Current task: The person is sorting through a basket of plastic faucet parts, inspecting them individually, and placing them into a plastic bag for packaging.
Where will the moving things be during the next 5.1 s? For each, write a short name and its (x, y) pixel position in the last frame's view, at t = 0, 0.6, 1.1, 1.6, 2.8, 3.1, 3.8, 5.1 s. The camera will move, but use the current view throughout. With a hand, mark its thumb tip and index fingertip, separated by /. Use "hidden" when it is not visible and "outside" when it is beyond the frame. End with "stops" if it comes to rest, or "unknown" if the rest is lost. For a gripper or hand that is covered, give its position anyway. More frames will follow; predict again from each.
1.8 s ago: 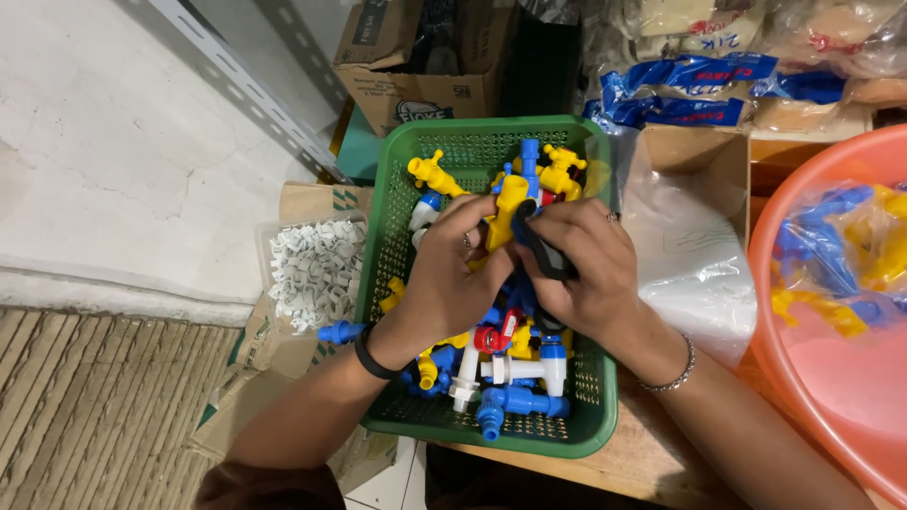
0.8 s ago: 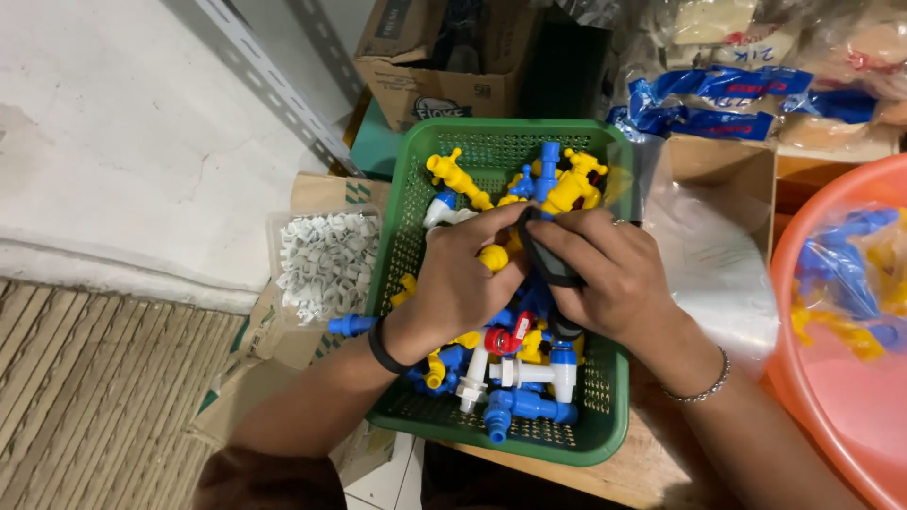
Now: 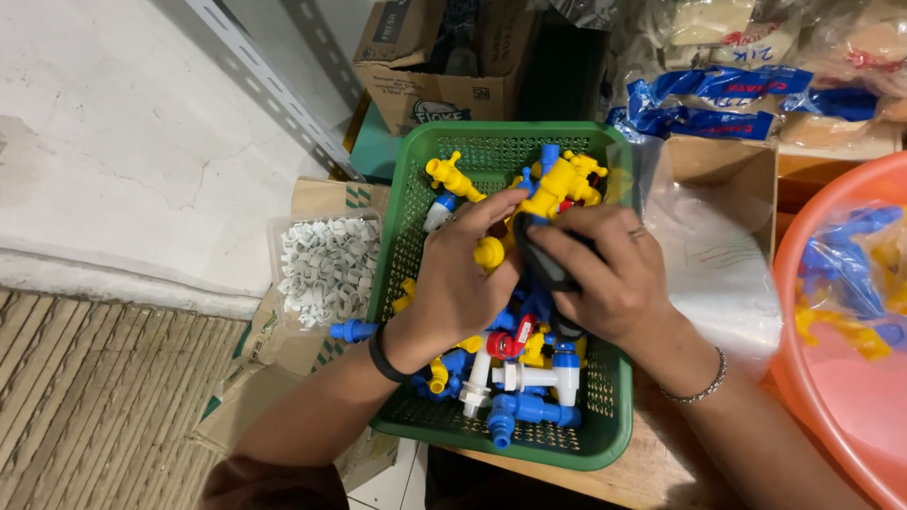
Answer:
yellow plastic faucet: (527, 215) (527, 226) (538, 222) (535, 225) (538, 214) (539, 216) (538, 220) (538, 243)
dark blue and black cloth: (546, 262) (554, 254) (570, 257) (568, 253) (550, 269) (555, 273) (558, 274) (596, 254)
left hand: (521, 245)/(530, 190) (527, 246)/(532, 190) (535, 244)/(535, 189) (530, 253)/(533, 200) (513, 246)/(532, 188) (516, 248)/(536, 192) (522, 248)/(534, 195) (545, 258)/(548, 216)
right hand: (544, 253)/(533, 231) (556, 243)/(548, 215) (567, 227)/(573, 219) (557, 230)/(564, 205) (544, 262)/(539, 236) (540, 270)/(540, 243) (547, 264)/(539, 247) (603, 228)/(605, 208)

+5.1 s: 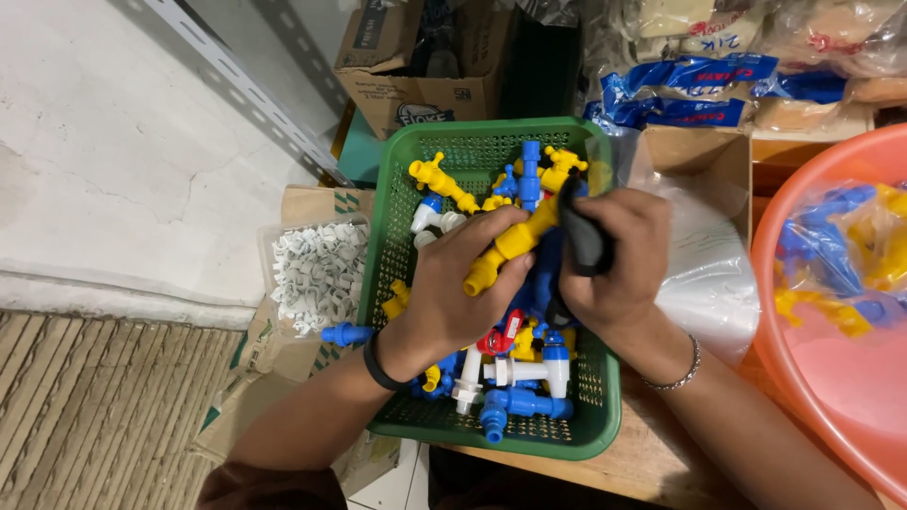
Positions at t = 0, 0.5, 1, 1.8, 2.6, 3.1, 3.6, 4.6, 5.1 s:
yellow plastic faucet: (517, 238) (510, 229) (521, 223) (510, 224) (512, 221) (505, 206) (501, 228) (499, 251) (506, 246)
dark blue and black cloth: (574, 246) (543, 255) (530, 273) (544, 254) (550, 246) (555, 258) (543, 260) (546, 264) (557, 266)
left hand: (525, 253)/(525, 212) (517, 249)/(518, 198) (506, 249)/(517, 185) (511, 252)/(519, 189) (507, 243)/(510, 199) (494, 219)/(492, 182) (515, 237)/(512, 191) (531, 260)/(524, 243) (533, 259)/(505, 230)
right hand: (580, 221)/(579, 201) (547, 244)/(536, 210) (534, 257)/(509, 234) (538, 249)/(532, 215) (535, 225)/(537, 208) (544, 237)/(552, 217) (526, 236)/(521, 222) (539, 250)/(534, 234) (554, 244)/(551, 227)

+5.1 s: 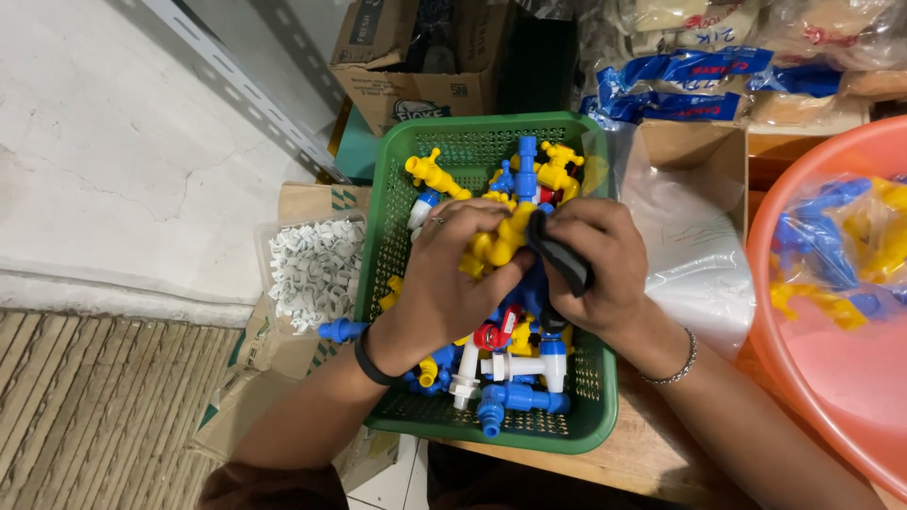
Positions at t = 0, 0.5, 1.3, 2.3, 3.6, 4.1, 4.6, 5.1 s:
yellow plastic faucet: (502, 241) (499, 231) (504, 239) (498, 218) (488, 240) (485, 235) (489, 256) (500, 251)
dark blue and black cloth: (553, 261) (550, 259) (552, 259) (554, 248) (539, 246) (533, 247) (531, 261) (551, 241)
left hand: (529, 254)/(501, 225) (508, 243)/(504, 264) (527, 241)/(512, 234) (500, 229)/(498, 201) (489, 254)/(472, 219) (483, 245)/(471, 217) (497, 269)/(481, 226) (500, 274)/(495, 227)
right hand: (550, 238)/(547, 222) (533, 240)/(539, 220) (562, 192)/(532, 189) (552, 206)/(556, 184) (537, 220)/(533, 193) (530, 228)/(531, 206) (526, 239)/(513, 224) (560, 201)/(553, 188)

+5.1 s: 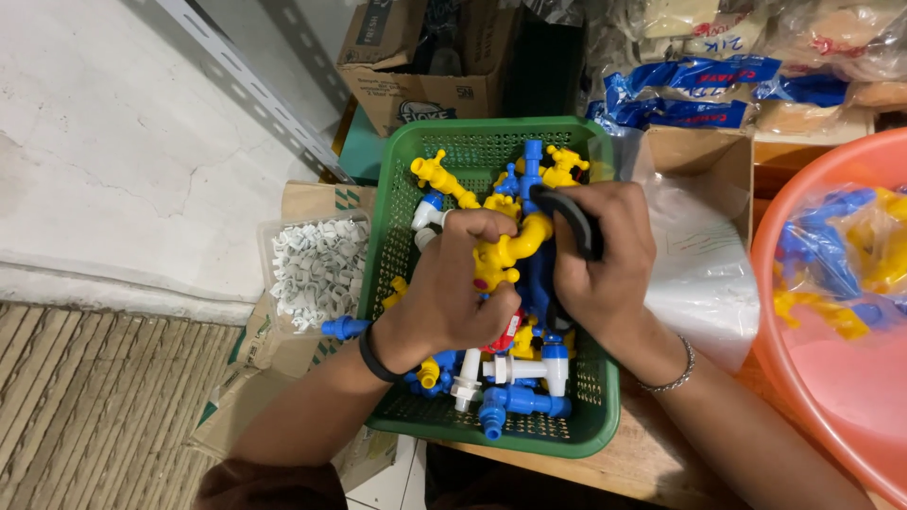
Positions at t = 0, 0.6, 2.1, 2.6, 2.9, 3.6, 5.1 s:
yellow plastic faucet: (506, 252) (490, 233) (495, 249) (487, 257) (496, 241) (493, 241) (502, 218)
dark blue and black cloth: (557, 244) (538, 250) (539, 256) (531, 267) (545, 247) (548, 249) (528, 271)
left hand: (506, 276)/(501, 228) (486, 235)/(471, 211) (495, 257)/(489, 226) (491, 260)/(481, 230) (481, 244)/(478, 221) (466, 220)/(471, 207) (468, 214)/(495, 215)
right hand: (567, 203)/(560, 190) (538, 225)/(537, 210) (539, 237)/(523, 215) (539, 247)/(513, 234) (561, 213)/(544, 188) (553, 205)/(554, 184) (501, 259)/(509, 239)

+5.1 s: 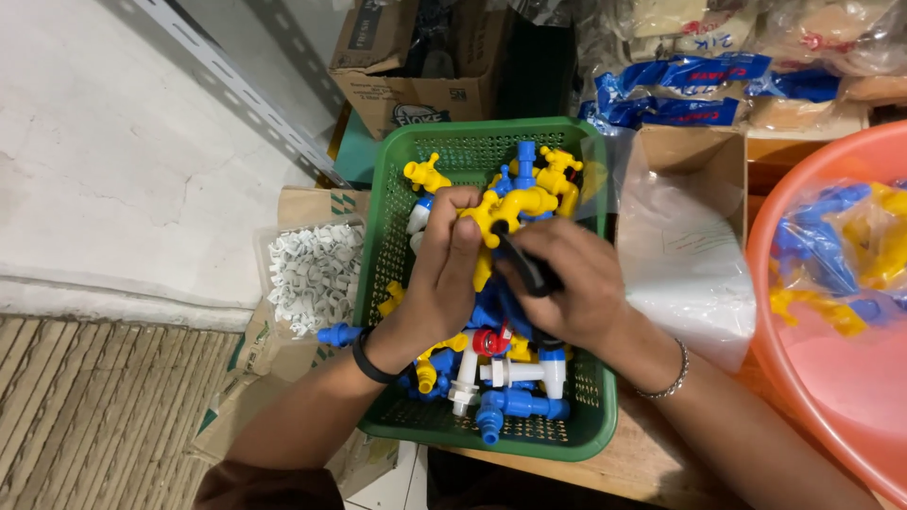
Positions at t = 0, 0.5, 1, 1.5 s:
yellow plastic faucet: (495, 222) (491, 240) (502, 242) (499, 225)
dark blue and black cloth: (522, 275) (528, 265) (536, 244) (531, 234)
left hand: (460, 219)/(487, 219) (466, 220)/(493, 227) (493, 211)/(505, 220) (485, 195)/(494, 209)
right hand: (494, 263)/(502, 243) (515, 239)/(525, 226) (524, 215)/(528, 196) (527, 209)/(536, 191)

